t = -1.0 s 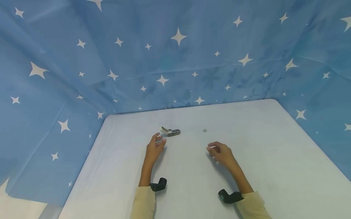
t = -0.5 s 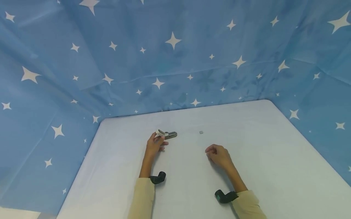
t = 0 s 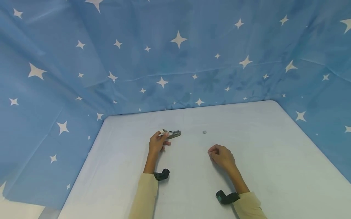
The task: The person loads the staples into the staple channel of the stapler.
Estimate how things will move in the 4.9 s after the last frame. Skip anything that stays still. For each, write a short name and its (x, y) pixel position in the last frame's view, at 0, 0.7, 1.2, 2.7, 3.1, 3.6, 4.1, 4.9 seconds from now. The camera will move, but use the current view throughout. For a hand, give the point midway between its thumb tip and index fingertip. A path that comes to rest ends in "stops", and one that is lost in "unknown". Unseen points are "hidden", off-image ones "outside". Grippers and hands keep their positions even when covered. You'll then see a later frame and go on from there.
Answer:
small white and metal stapler: (172, 134) (183, 144) stops
left hand: (170, 132) (181, 143) stops
right hand: (213, 153) (214, 152) (214, 153) (213, 135) (209, 133) stops

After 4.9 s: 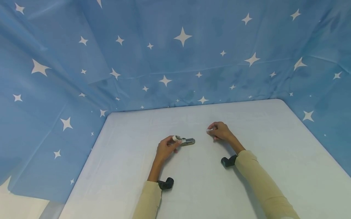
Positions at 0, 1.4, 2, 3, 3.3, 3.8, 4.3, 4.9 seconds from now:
small strip of staples: (208, 131) (197, 136) (193, 138) (190, 140) (190, 140) (189, 140) hidden hidden
right hand: (211, 131) (201, 136) (196, 139) stops

